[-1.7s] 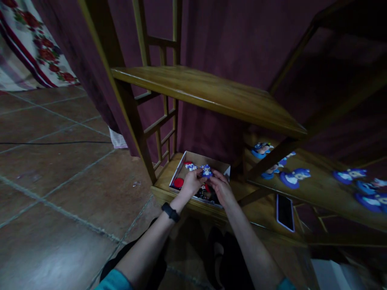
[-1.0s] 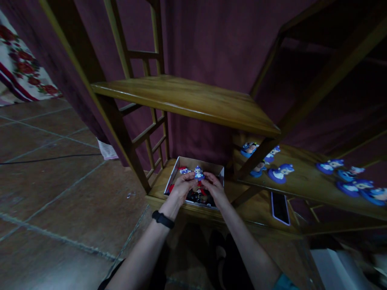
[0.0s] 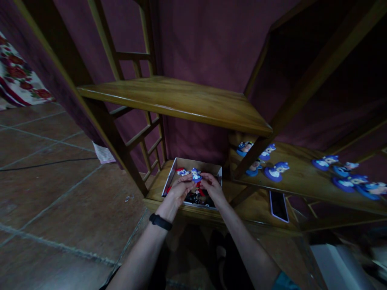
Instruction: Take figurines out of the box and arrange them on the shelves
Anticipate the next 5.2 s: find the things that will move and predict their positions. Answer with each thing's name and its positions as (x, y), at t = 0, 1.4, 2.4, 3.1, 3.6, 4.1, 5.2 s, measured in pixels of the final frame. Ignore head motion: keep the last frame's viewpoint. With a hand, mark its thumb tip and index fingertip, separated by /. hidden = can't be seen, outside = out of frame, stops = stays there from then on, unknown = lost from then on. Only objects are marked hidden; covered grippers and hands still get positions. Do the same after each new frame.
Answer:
purple and white figurine with purple base: (196, 175) (196, 175) (195, 177) (195, 183) (196, 203) (195, 206) (202, 236)
left hand: (195, 184)/(194, 175) (198, 184)/(192, 178) (192, 186)/(193, 177) (194, 190)/(193, 184) (195, 212)/(193, 202) (198, 218)/(193, 206) (205, 255)/(203, 237)
right hand: (201, 180)/(200, 175) (199, 181)/(198, 176) (197, 184)/(198, 176) (198, 190)/(198, 183) (201, 212)/(199, 203) (199, 218)/(199, 207) (210, 251)/(208, 235)

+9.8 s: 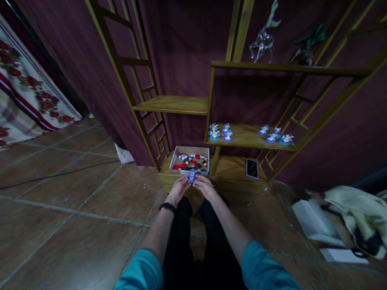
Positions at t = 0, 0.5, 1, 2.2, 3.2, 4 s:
purple and white figurine with purple base: (192, 176) (192, 176) (193, 176) (193, 177) (206, 176) (257, 127)
left hand: (189, 178)/(190, 175) (188, 178)/(189, 176) (192, 181)/(192, 174) (192, 180)/(192, 177) (197, 178)/(198, 175) (195, 176)/(196, 174)
right hand: (196, 182)/(195, 177) (194, 182)/(195, 177) (195, 182)/(196, 176) (195, 183)/(196, 175) (204, 183)/(205, 174) (253, 134)/(254, 131)

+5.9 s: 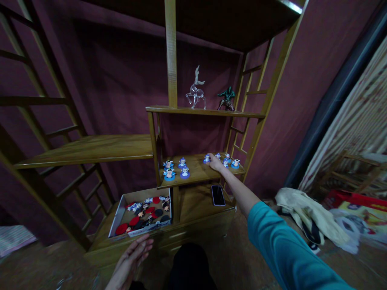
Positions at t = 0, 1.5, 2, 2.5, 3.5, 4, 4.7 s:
red round figurine base: hidden hidden hidden hidden (125, 212) (130, 209) (139, 208)
left hand: (147, 244)/(149, 236) (127, 242)/(126, 236) (121, 216)/(120, 212) (118, 213)/(118, 209) (124, 214)/(122, 211) (128, 211)/(128, 208) (138, 207)/(138, 207)
right hand: (206, 164)/(207, 155) (168, 218)/(164, 217) (157, 204)/(152, 203) (155, 203)/(152, 205) (150, 203)/(147, 200) (137, 208)/(138, 203) (142, 204)/(145, 199)

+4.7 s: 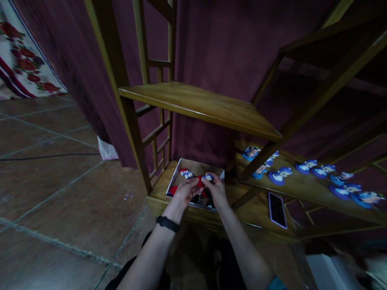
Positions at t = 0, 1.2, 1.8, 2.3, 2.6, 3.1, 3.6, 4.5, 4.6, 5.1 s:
red round figurine base: (200, 182) (200, 183) (202, 182) (199, 182) (200, 180) (199, 180) (199, 186) (203, 175) stops
left hand: (199, 181)/(199, 180) (200, 181)/(200, 181) (203, 180)/(201, 182) (200, 179)/(198, 183) (202, 181)/(202, 180) (203, 183)/(201, 182) (200, 180)/(198, 181) (202, 187)/(208, 174) (203, 186)/(208, 176) (203, 185)/(207, 179)

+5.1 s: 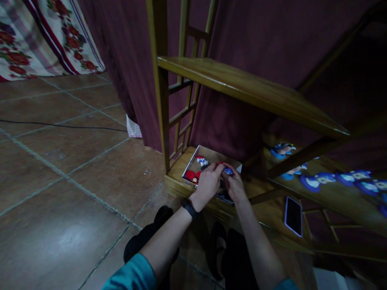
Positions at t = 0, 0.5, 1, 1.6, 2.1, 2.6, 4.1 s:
small purple and white duck figurine: (228, 171) (217, 167) (222, 166) (216, 170) (212, 171) (217, 165) (218, 166)
red round figurine base: (221, 167) (217, 174) (221, 168) (218, 166) (213, 175) (217, 174) (216, 171)
left hand: (220, 173)/(225, 169) (217, 171)/(215, 167) (221, 169)/(218, 162) (214, 166)/(214, 163) (211, 168)/(211, 168) (216, 171)/(216, 166) (214, 168)/(213, 167)
right hand: (223, 173)/(225, 165) (223, 171)/(222, 167) (224, 170)/(223, 164) (222, 169)/(221, 163) (217, 173)/(216, 167) (220, 169)/(219, 167) (217, 170)/(215, 166)

